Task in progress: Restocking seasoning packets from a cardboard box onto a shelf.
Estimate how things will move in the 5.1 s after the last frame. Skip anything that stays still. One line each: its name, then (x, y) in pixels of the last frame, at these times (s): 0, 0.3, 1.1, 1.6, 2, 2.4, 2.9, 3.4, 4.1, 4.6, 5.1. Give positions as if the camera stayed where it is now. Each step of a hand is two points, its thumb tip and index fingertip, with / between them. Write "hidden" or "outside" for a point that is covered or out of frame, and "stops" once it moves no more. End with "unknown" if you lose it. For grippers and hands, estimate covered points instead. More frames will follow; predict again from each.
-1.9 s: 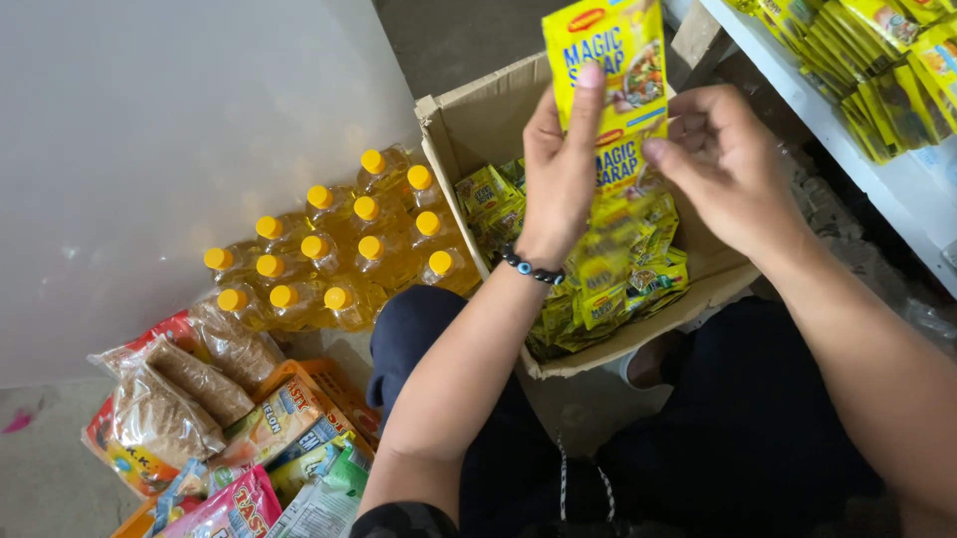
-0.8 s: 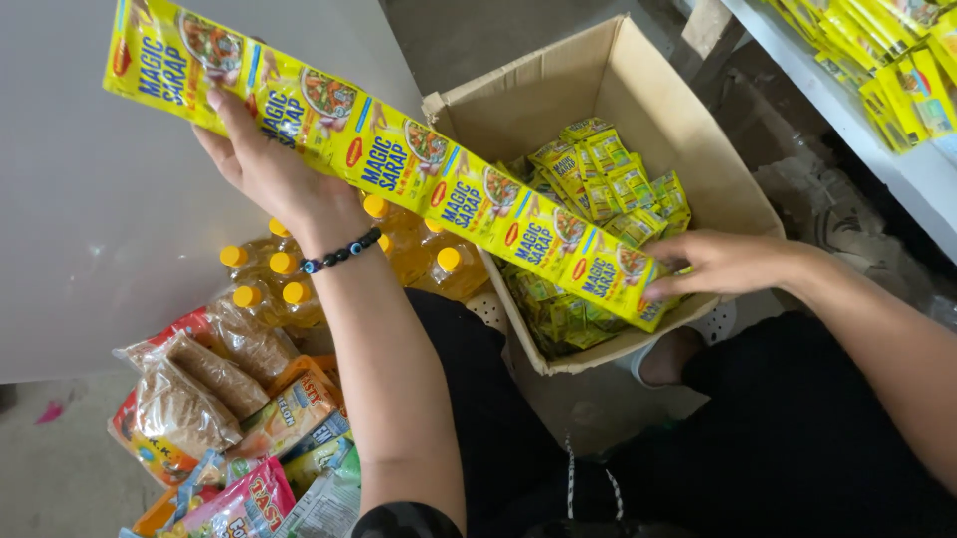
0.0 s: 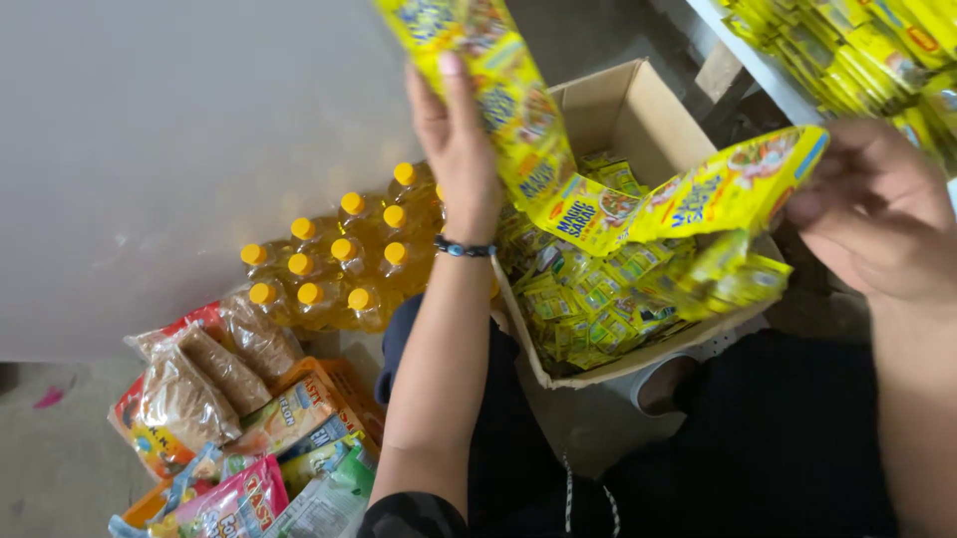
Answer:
yellow Magic Sarap sachet strip: (591, 209) (653, 150) (686, 116) (593, 149) (511, 120) (584, 127) (599, 152) (471, 157) (619, 177) (725, 158) (714, 190)
left hand: (443, 66)/(444, 36) (585, 94)/(597, 64) (683, 141)/(651, 89) (585, 91)/(559, 49) (437, 64)/(413, 47) (565, 81)/(558, 58) (578, 96)/(567, 73) (347, 84)/(329, 65) (516, 76)/(503, 49) (675, 150)/(685, 119) (707, 179)/(697, 145)
right hand: (801, 212)/(812, 151) (778, 146)/(784, 83) (756, 122)/(761, 99) (654, 297)/(629, 264) (647, 243)/(679, 226) (638, 207)/(656, 144) (627, 195)/(619, 182) (670, 288)/(649, 271) (847, 253)/(849, 161) (794, 128)/(823, 82) (741, 127)/(787, 80)

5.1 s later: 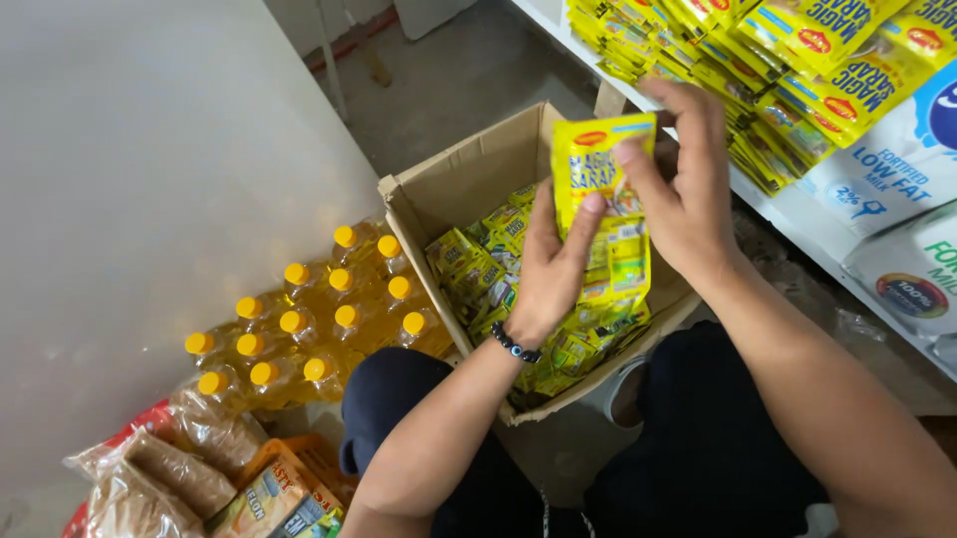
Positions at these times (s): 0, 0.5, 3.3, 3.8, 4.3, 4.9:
left hand: (597, 201)/(588, 171) (603, 198)/(586, 158) outside outside (575, 144)/(563, 153) (488, 263)/(486, 265)
right hand: (616, 152)/(642, 109) (634, 182)/(653, 83) outside unknown

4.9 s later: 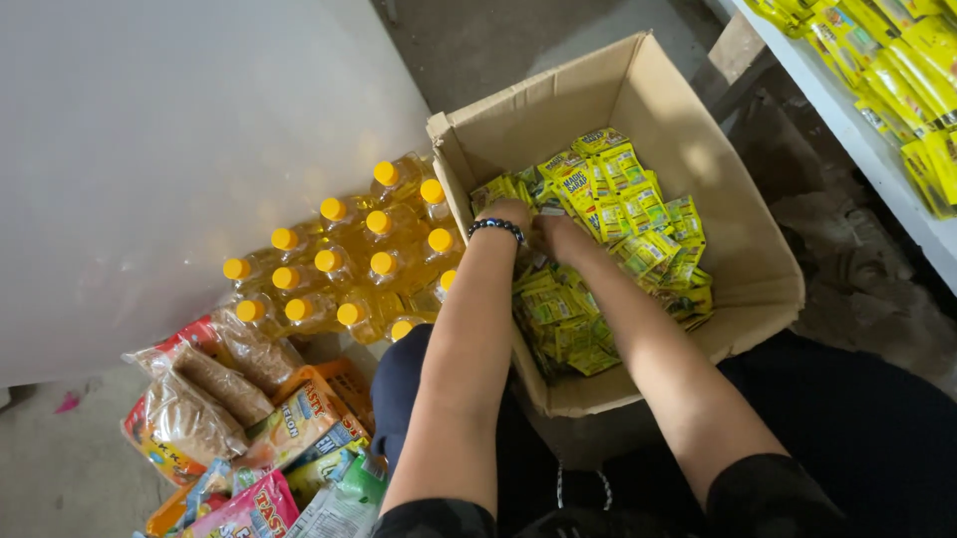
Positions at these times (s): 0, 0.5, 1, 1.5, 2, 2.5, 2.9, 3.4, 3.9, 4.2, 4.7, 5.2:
yellow Magic Sarap sachet strip: hidden (588, 104) (815, 71) (640, 179) (679, 115) (740, 152) (662, 106) (619, 148) (588, 145) (482, 128) (486, 162) (614, 134)
left hand: (519, 214)/(517, 214) (585, 52)/(597, 52) (632, 166)/(615, 153) (640, 123)/(669, 122) (654, 114)/(684, 72) (686, 162)/(700, 66) (555, 35)/(599, 4) (531, 49)/(588, 30) (543, 61)/(548, 31) (322, 32)/(345, 16) (215, 43)/(211, 8) (520, 28)/outside
right hand: (534, 239)/(535, 231) (625, 74)/(633, 63) outside/(933, 6) (824, 38)/(836, 18) (734, 62)/(725, 59) (901, 31)/(869, 33) (742, 88)/(732, 66) (649, 100)/(656, 107) (611, 144)/(604, 118) (603, 255)/(585, 232) (716, 272)/(684, 189) (778, 206)/(783, 75)

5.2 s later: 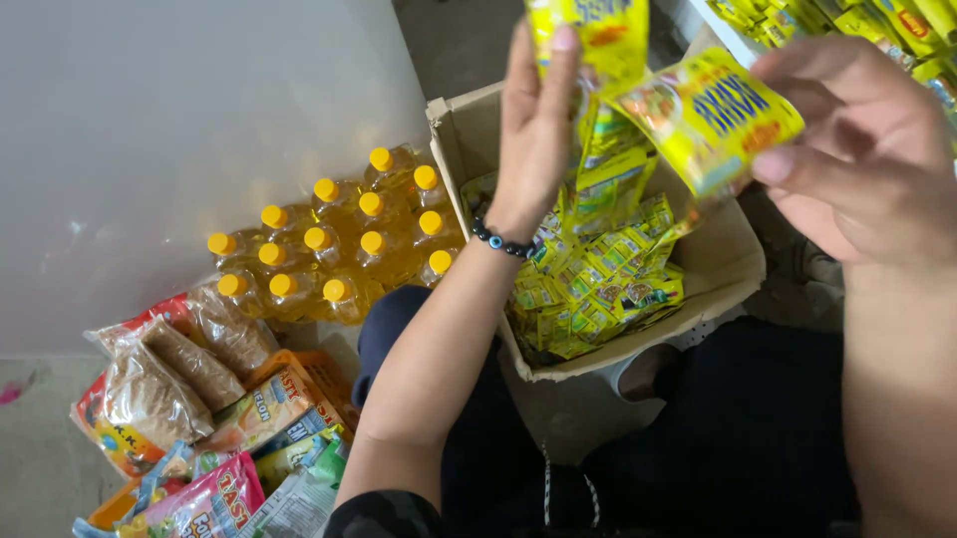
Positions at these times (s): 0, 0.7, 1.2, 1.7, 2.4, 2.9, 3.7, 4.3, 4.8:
yellow Magic Sarap sachet strip: (636, 120) (685, 115) (692, 128) outside outside hidden hidden hidden hidden
yellow Magic Sarap sachet strip: hidden hidden hidden hidden hidden hidden (615, 206) (612, 135) (623, 162)
left hand: (561, 35)/(570, 11) (677, 107)/(675, 69) (695, 104)/(669, 28) outside outside (612, 20)/(600, 9) (606, 228)/(608, 226) (608, 151)/(604, 168) (594, 158)/(580, 159)
right hand: (768, 169)/(771, 66) (718, 55)/outside (745, 99)/(741, 36) outside outside outside (612, 226)/(636, 198) (639, 163)/(640, 113) (631, 182)/(649, 108)

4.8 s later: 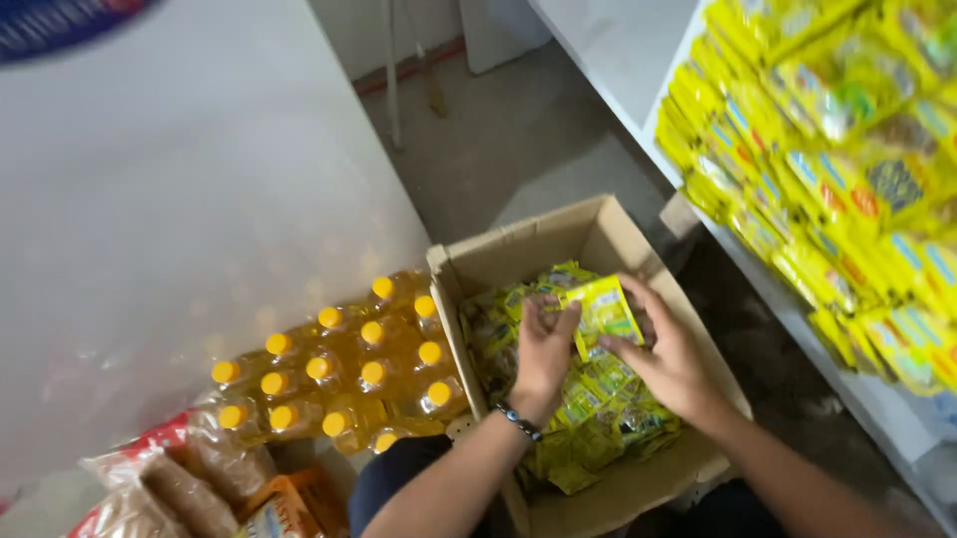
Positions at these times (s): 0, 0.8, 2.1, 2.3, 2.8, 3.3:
yellow Magic Sarap sachet strip: (601, 314) (668, 346) (577, 357) (574, 349) (636, 442) (592, 362)
left hand: (574, 306)/(561, 302) (585, 378)/(576, 350) (464, 302)/(442, 269) (555, 362)/(555, 340) (615, 344)/(573, 296) (530, 319)/(517, 299)
right hand: (609, 336)/(622, 273) (704, 361)/(694, 332) (747, 405)/(724, 381) (644, 390)/(643, 341) unknown

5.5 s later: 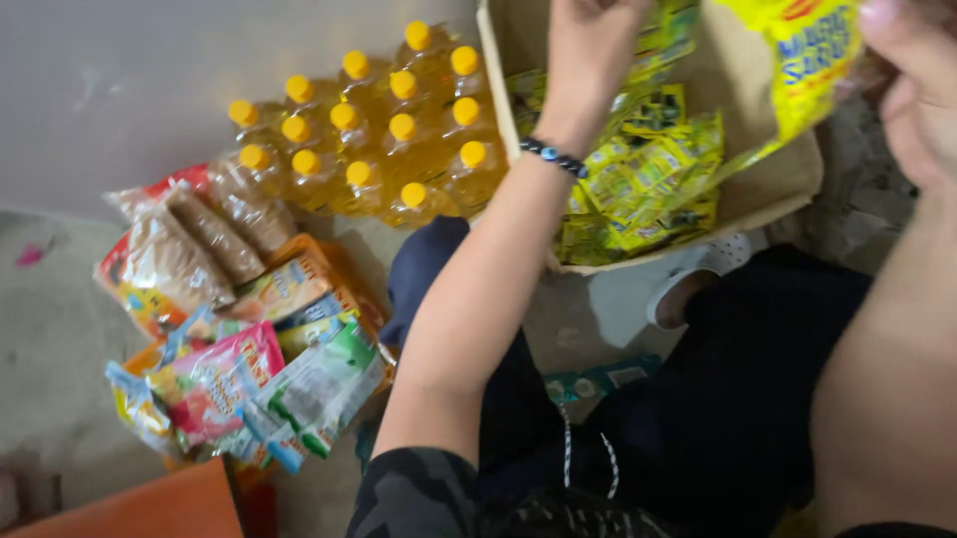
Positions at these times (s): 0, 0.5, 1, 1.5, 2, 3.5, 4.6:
yellow Magic Sarap sachet strip: (755, 82) (743, 94) (726, 80) (759, 57) (762, 65) (704, 99) (797, 84)
left hand: outside/(639, 6) outside outside/(654, 16) outside outside outside (808, 41)/outside
right hand: (881, 26)/(876, 13) (791, 61)/outside (766, 67)/(760, 51) outside outside outside outside

